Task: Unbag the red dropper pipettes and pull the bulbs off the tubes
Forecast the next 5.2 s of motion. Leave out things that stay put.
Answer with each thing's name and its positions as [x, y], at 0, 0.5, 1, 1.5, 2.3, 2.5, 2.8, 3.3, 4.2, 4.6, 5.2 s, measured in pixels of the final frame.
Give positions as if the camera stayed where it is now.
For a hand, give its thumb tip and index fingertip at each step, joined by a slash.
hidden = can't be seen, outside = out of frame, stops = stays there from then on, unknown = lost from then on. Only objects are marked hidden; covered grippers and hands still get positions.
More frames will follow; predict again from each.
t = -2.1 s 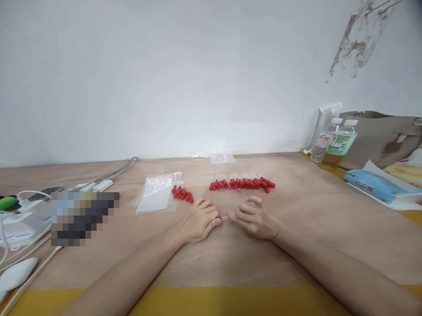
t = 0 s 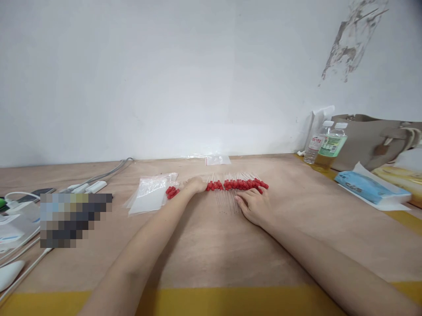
red rubber dropper bulb: [206, 188] [205, 208] [207, 212] [209, 220] [164, 183] [165, 182] [168, 187] hidden hidden hidden hidden
clear dropper tube: hidden [219, 207] [217, 212] [217, 219] [242, 197] hidden hidden hidden hidden hidden hidden
red rubber dropper bulb: hidden [208, 188] [208, 188] [208, 188] [208, 188] [208, 188] [208, 188] [208, 188] [204, 208] [209, 211] [210, 219]
clear dropper tube: hidden hidden hidden hidden hidden hidden hidden hidden [219, 205] [218, 211] [215, 219]
left hand: [205, 185]/[201, 188] [203, 207]/[200, 209] [211, 214]/[211, 207] [213, 219]/[207, 224] [168, 186]/[170, 181] [166, 183]/[164, 182] [173, 185]/[168, 187] [201, 183]/[199, 184] [202, 211]/[199, 212] [206, 214]/[205, 212] [212, 220]/[209, 223]
right hand: [239, 196]/[237, 197] [229, 209]/[227, 195] [220, 212]/[216, 209] [222, 217]/[219, 217] [246, 196]/[244, 196] [239, 199]/[238, 198] [237, 200]/[237, 198] [241, 195]/[238, 194] [229, 206]/[226, 194] [219, 214]/[217, 210] [218, 220]/[217, 220]

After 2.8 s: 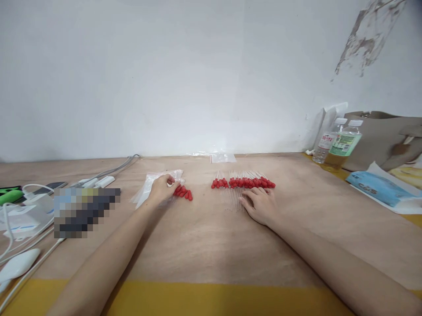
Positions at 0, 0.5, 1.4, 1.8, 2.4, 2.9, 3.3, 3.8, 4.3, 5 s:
red rubber dropper bulb: [214, 185] [214, 185] [210, 205] [215, 208] [215, 216] [186, 189] [170, 174] [170, 185] hidden hidden
clear dropper tube: hidden hidden [225, 203] [224, 209] [221, 216] [235, 195] [218, 191] hidden hidden hidden
left hand: [178, 181]/[174, 183] [206, 181]/[204, 181] [207, 208]/[204, 209] [212, 211]/[211, 209] [217, 217]/[214, 220] [184, 190]/[186, 198] [175, 175]/[172, 173] [171, 176]/[169, 181] [213, 185]/[207, 187] [208, 184]/[206, 185]
right hand: [242, 198]/[243, 195] [247, 193]/[244, 192] [235, 203]/[232, 192] [224, 211]/[222, 207] [223, 217]/[223, 217] [241, 200]/[233, 194] [222, 194]/[220, 196] [207, 206]/[217, 202] [237, 197]/[237, 196] [246, 197]/[243, 195]

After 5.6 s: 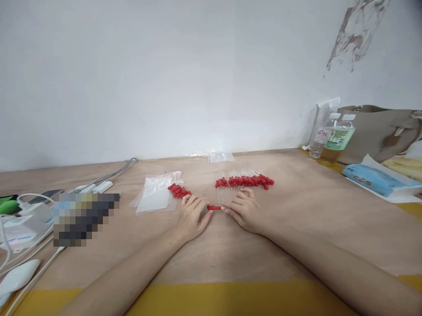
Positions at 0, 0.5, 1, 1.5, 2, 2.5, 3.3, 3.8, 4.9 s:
red rubber dropper bulb: [214, 208] [218, 215] [218, 220] [215, 223] [176, 186] [170, 175] hidden hidden hidden
clear dropper tube: [224, 208] [224, 216] [223, 219] [222, 223] [234, 194] [215, 190] hidden hidden hidden
red rubber dropper bulb: [218, 183] [218, 183] [218, 183] [218, 183] [218, 183] [218, 183] [218, 183] [210, 176] [215, 213]
left hand: [213, 210]/[213, 206] [219, 217]/[217, 218] [218, 220]/[213, 225] [217, 224]/[212, 229] [175, 187]/[179, 196] [178, 173]/[175, 170] [220, 180]/[215, 184] [211, 178]/[209, 182] [218, 214]/[216, 215]
right hand: [226, 210]/[223, 207] [226, 216]/[226, 217] [228, 218]/[227, 218] [232, 224]/[225, 223] [245, 203]/[235, 192] [217, 196]/[215, 196] [208, 202]/[215, 199] [230, 198]/[233, 200] [223, 213]/[223, 213]

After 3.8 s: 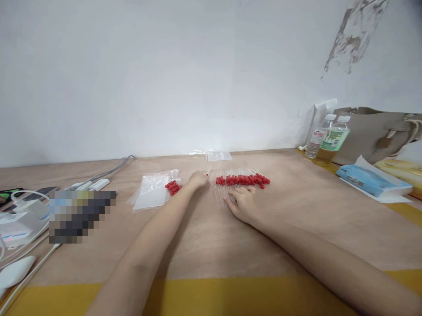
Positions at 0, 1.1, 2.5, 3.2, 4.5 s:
red rubber dropper bulb: [207, 175] [210, 212] [170, 178] hidden hidden
clear dropper tube: hidden [218, 212] [211, 192] hidden hidden
red rubber dropper bulb: [218, 182] [218, 182] [218, 182] [218, 182] [205, 205]
left hand: [208, 177]/[206, 181] [214, 213]/[212, 213] [175, 181]/[173, 181] [196, 176]/[193, 175] [201, 209]/[201, 210]
right hand: [226, 197]/[229, 199] [219, 212]/[219, 212] [211, 194]/[210, 196] [207, 191]/[213, 192] [223, 212]/[219, 198]

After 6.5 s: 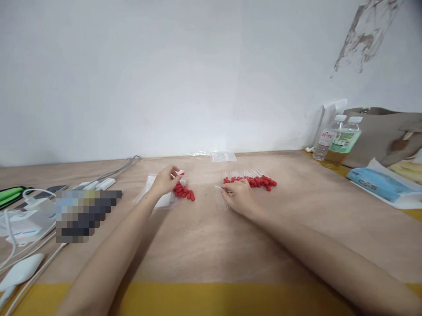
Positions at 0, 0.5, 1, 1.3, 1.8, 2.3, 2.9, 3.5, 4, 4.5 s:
clear dropper tube: [220, 188] [213, 195] hidden hidden hidden hidden hidden hidden hidden hidden
red rubber dropper bulb: hidden hidden [226, 183] [226, 182] [220, 179] [214, 206] [218, 213] [223, 213] stops
clear dropper tube: hidden hidden hidden hidden hidden [226, 204] [226, 213] stops
red rubber dropper bulb: hidden hidden hidden hidden [222, 183] [214, 181] stops
left hand: [181, 176]/[179, 172] [184, 177]/[180, 186] [200, 180]/[198, 182] [227, 180]/[221, 180] [221, 176]/[218, 181] [208, 212]/[208, 213] [220, 217]/[224, 212] [223, 214]/[222, 216] [222, 213]/[219, 222] [219, 212]/[216, 221]
right hand: [224, 190]/[221, 191] [208, 202]/[214, 201] [215, 199]/[221, 204] [235, 206]/[238, 212] [241, 203]/[240, 206] [231, 213]/[227, 196] [232, 211]/[227, 212] [230, 212]/[233, 218] [232, 215]/[231, 215] [239, 211]/[233, 213]

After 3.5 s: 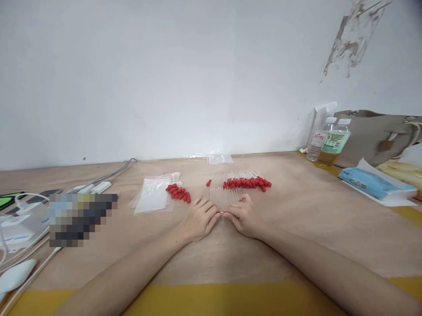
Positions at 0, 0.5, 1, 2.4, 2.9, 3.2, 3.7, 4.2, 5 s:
red rubber dropper bulb: [218, 213] [218, 215] [216, 215] [169, 181] hidden hidden hidden hidden hidden
clear dropper tube: [223, 214] [223, 216] [223, 214] [220, 193] hidden hidden hidden hidden hidden
red rubber dropper bulb: [209, 183] [209, 183] [209, 183] [209, 183] [209, 183] [208, 180] [211, 179] [216, 207] [220, 212]
clear dropper tube: [214, 174] [214, 174] [214, 174] [214, 174] [214, 174] [214, 174] [221, 174] [226, 208] [226, 213]
left hand: [219, 215]/[218, 216] [218, 214]/[214, 223] [214, 212]/[212, 222] [176, 184]/[171, 183] [184, 177]/[183, 177] [211, 181]/[205, 182] [210, 181]/[207, 181] [214, 211]/[213, 210] [218, 214]/[214, 220]
right hand: [225, 212]/[229, 218] [227, 215]/[226, 216] [234, 211]/[228, 213] [220, 199]/[222, 199] [222, 192]/[225, 195] [242, 194]/[240, 195] [243, 196]/[243, 180] [228, 212]/[224, 206] [229, 215]/[226, 214]

